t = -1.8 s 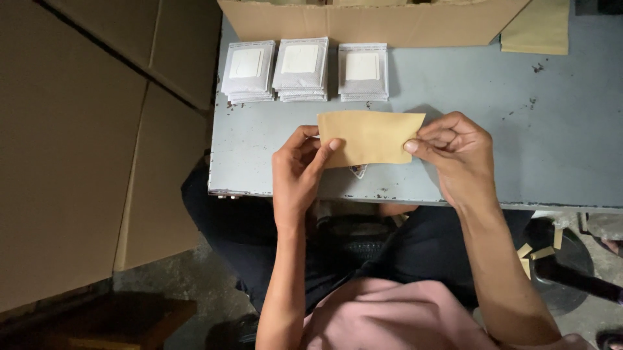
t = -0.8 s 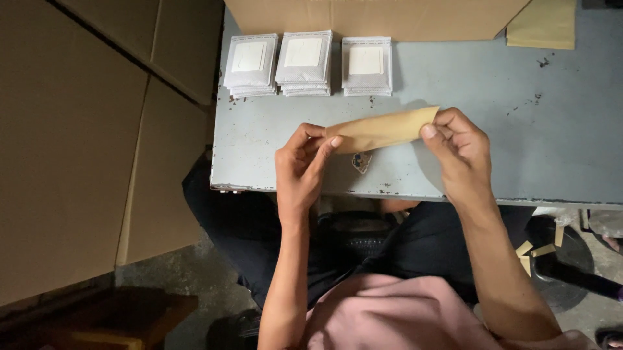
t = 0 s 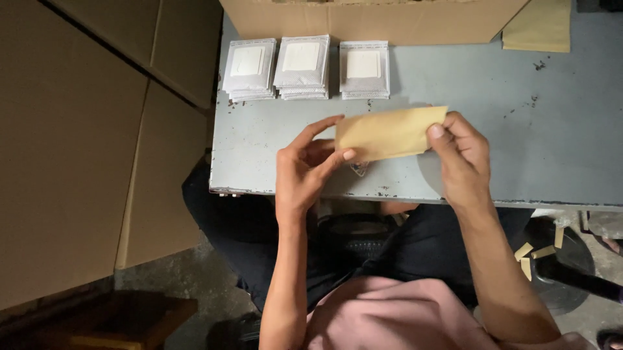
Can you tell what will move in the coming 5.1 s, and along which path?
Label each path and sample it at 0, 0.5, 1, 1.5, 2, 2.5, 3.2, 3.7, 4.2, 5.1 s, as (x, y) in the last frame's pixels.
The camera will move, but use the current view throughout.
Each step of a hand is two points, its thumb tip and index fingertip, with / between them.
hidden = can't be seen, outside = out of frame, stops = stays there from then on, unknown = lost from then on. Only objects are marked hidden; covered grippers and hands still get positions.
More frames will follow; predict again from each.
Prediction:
tan paper envelope: (389, 134) (396, 128) (377, 134) (344, 144) (339, 136) (304, 133) (296, 133) stops
white sachet: (364, 66) (364, 66) (364, 66) (364, 66) (364, 66) (364, 66) (376, 67) (408, 109) (399, 114) (361, 78)
left hand: (355, 150)/(342, 120) (358, 154)/(352, 138) (332, 152)/(288, 102) (340, 153)/(290, 107) (358, 153)/(288, 109) (321, 139)/(260, 112) (301, 135)/(257, 113) (292, 133)/(256, 115) (300, 131)/(259, 115) (297, 137)/(262, 117)
right hand: (433, 126)/(424, 136) (448, 121)/(435, 129) (412, 145)/(408, 136) (374, 165)/(364, 144) (359, 165)/(354, 147) (395, 120)/(384, 113) (384, 81)/(402, 52) (409, 123)/(426, 97) (399, 128)/(417, 106) (363, 99)/(373, 86)

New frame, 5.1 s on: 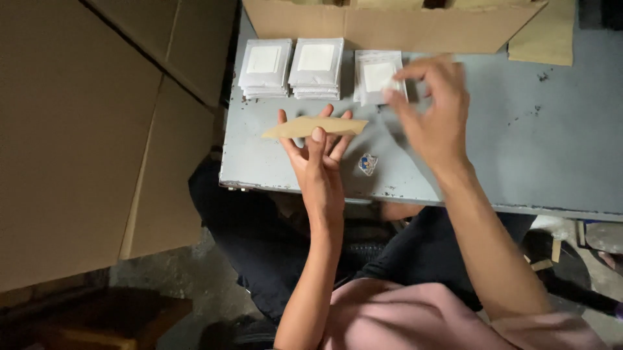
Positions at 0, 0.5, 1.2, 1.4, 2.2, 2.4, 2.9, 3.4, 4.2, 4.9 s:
tan paper envelope: (316, 126) (374, 116) (386, 124) (384, 125) (379, 125) (381, 125) (399, 136) (400, 128) (365, 140) (324, 131)
left hand: (319, 129)/(283, 111) (336, 124)/(337, 122) (345, 125)/(346, 126) (343, 127)/(342, 126) (349, 131)/(345, 128) (345, 130)/(349, 132) (337, 128)/(356, 128) (349, 130)/(348, 112) (369, 152)/(321, 100) (313, 139)/(288, 112)
right hand: (382, 97)/(393, 85) (413, 117)/(436, 106) (415, 125)/(434, 114) (418, 125)/(431, 117) (417, 124)/(419, 128) (412, 129)/(411, 121) (444, 120)/(421, 115) (441, 125)/(421, 120) (376, 187)/(371, 150) (414, 104)/(419, 90)

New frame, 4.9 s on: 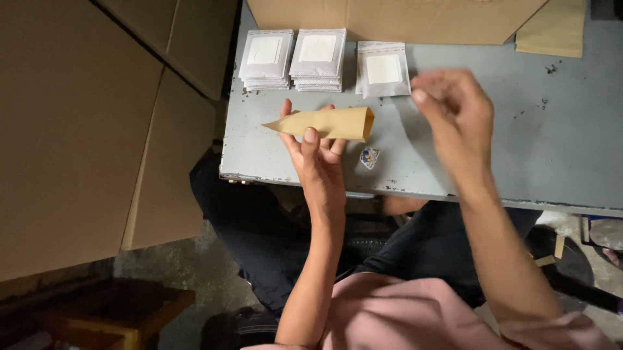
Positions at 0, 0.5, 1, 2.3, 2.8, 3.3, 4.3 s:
tan paper envelope: (322, 123) (318, 123) (316, 117) (359, 119) (356, 119) (355, 118) (377, 106)
white sachet: (384, 69) (397, 64) (414, 108) (414, 131) (408, 128) hidden hidden
left hand: (310, 131)/(286, 104) (305, 131)/(280, 105) (305, 122)/(279, 109) (371, 123)/(308, 94) (363, 119)/(308, 99) (361, 116)/(313, 96) (353, 112)/(346, 113)
right hand: (414, 96)/(420, 81) (393, 87)/(428, 48) (415, 115)/(430, 103) (399, 129)/(411, 123) (399, 130)/(421, 116) (403, 136)/(405, 104) (402, 134)/(435, 106)

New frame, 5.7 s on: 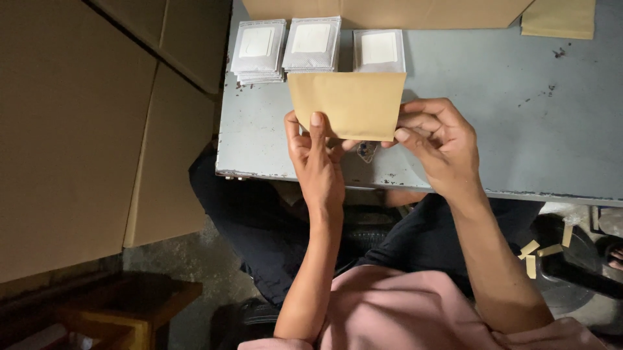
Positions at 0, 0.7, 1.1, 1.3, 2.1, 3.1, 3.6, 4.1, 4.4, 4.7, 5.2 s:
tan paper envelope: (347, 105) (348, 106) (365, 112) (354, 127) (399, 114) (355, 144) outside outside outside outside outside
left hand: (314, 113)/(315, 109) (314, 115)/(316, 112) (324, 121)/(326, 116) (333, 128)/(314, 91) (382, 142)/(372, 141) (335, 122)/(330, 115) outside outside outside outside outside
right hand: (397, 131)/(404, 104) (398, 132)/(405, 103) (386, 137)/(393, 121) (385, 132)/(391, 125) (430, 114)/(460, 81) (370, 177)/(371, 133) unknown

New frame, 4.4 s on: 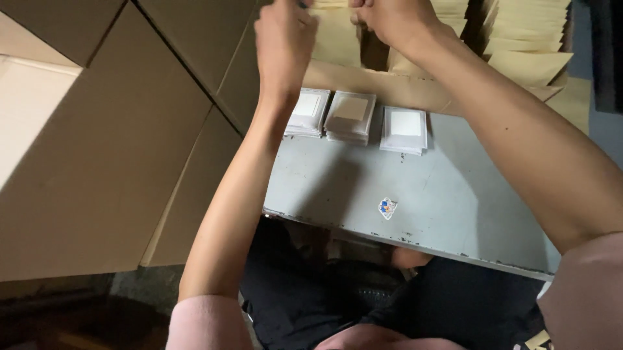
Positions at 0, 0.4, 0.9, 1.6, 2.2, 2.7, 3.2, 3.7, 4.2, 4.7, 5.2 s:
tan paper envelope: (573, 103) (573, 103) (573, 103) (573, 103) (568, 106) (572, 121) (393, 173) (403, 189) (422, 179) (407, 185) (399, 187)
left hand: (305, 22)/(297, 24) (312, 44)/(322, 50) (334, 40)/(339, 33) (369, 172)/(381, 148) (379, 174)/(384, 160) (388, 178)/(379, 158) (371, 175)/(369, 171) (382, 183)/(379, 178) (386, 192)/(380, 193) (389, 194)/(381, 164) (380, 184)/(364, 151)
right hand: (362, 10)/(358, 13) (363, 21)/(359, 17) (480, 38)/(464, 12) (543, 135)/(543, 114) (559, 129)/(552, 123) (617, 133)/outside (410, 186)/(424, 157) (416, 183)/(426, 164) (411, 193)/(421, 176) (423, 186)/(433, 184) (437, 181)/(432, 178)

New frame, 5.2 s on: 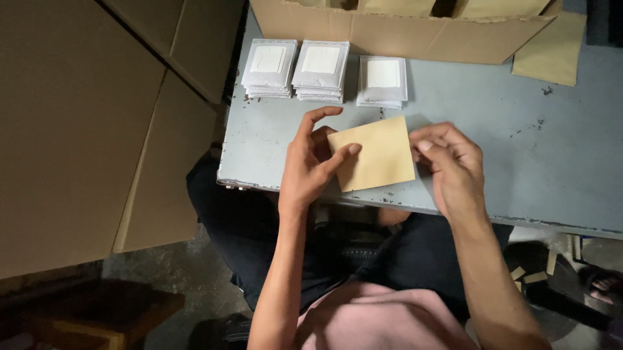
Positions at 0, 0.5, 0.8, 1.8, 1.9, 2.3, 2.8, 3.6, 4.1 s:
tan paper envelope: (373, 155) (375, 139) (377, 143) (381, 141) (381, 140) (384, 145) (395, 143) (366, 160) (314, 153)
left hand: (357, 149)/(337, 113) (360, 147)/(346, 127) (358, 145)/(348, 130) (357, 147)/(349, 138) (359, 149)/(351, 140) (351, 143)/(350, 138) (373, 161)/(358, 129) (377, 164)/(321, 109) (307, 149)/(279, 128)
right hand: (420, 140)/(414, 137) (400, 142)/(423, 121) (401, 147)/(427, 134) (411, 141)/(413, 146) (413, 138)/(415, 141) (417, 145)/(410, 149) (435, 139)/(426, 151) (430, 135)/(424, 140) (395, 89)/(420, 81)

